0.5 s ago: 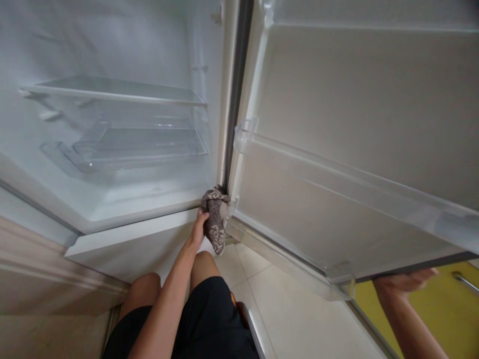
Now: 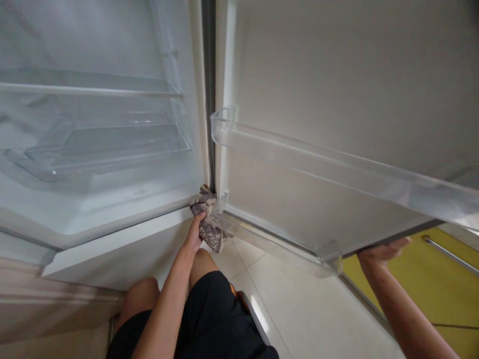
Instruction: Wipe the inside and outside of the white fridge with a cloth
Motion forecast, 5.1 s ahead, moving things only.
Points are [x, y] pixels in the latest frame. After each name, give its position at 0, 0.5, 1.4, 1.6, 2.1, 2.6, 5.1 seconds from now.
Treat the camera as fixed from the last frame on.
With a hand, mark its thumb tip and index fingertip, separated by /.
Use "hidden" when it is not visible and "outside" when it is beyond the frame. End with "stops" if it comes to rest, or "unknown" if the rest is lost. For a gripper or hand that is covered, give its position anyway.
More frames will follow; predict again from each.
gray and cream patterned cloth: [209, 220] [259, 254] [332, 334] [231, 229] [248, 210] [287, 238] [336, 233]
white fridge door: [334, 127] [335, 120] [320, 111] [324, 114] [328, 113] [326, 114] hidden
left hand: [205, 212]/[208, 211] [242, 238]/[250, 234] [316, 298]/[327, 294] [247, 241]/[235, 223] [248, 215]/[252, 207] [277, 238]/[281, 237] [321, 238]/[326, 226]

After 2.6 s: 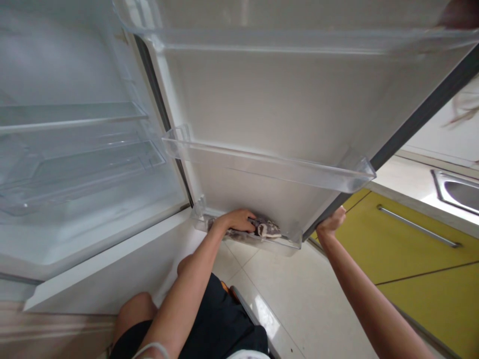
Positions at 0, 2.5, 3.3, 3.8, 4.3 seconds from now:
gray and cream patterned cloth: [259, 228] [296, 216] [216, 206] [205, 240] [162, 244]
white fridge door: [273, 120] hidden [293, 114] [297, 119] [295, 124]
left hand: [250, 230]/[255, 229] [285, 223]/[289, 212] [198, 190]/[197, 189] [189, 229]/[186, 223] [164, 242]/[154, 241]

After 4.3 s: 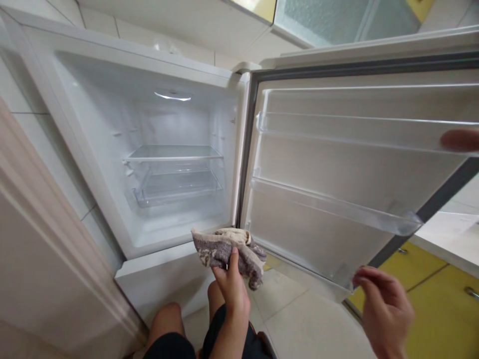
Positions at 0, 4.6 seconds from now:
gray and cream patterned cloth: [228, 249] outside
left hand: [233, 247]/[220, 246] [273, 258]/[270, 254]
right hand: [362, 277]/[365, 274] [346, 244]/[343, 207]

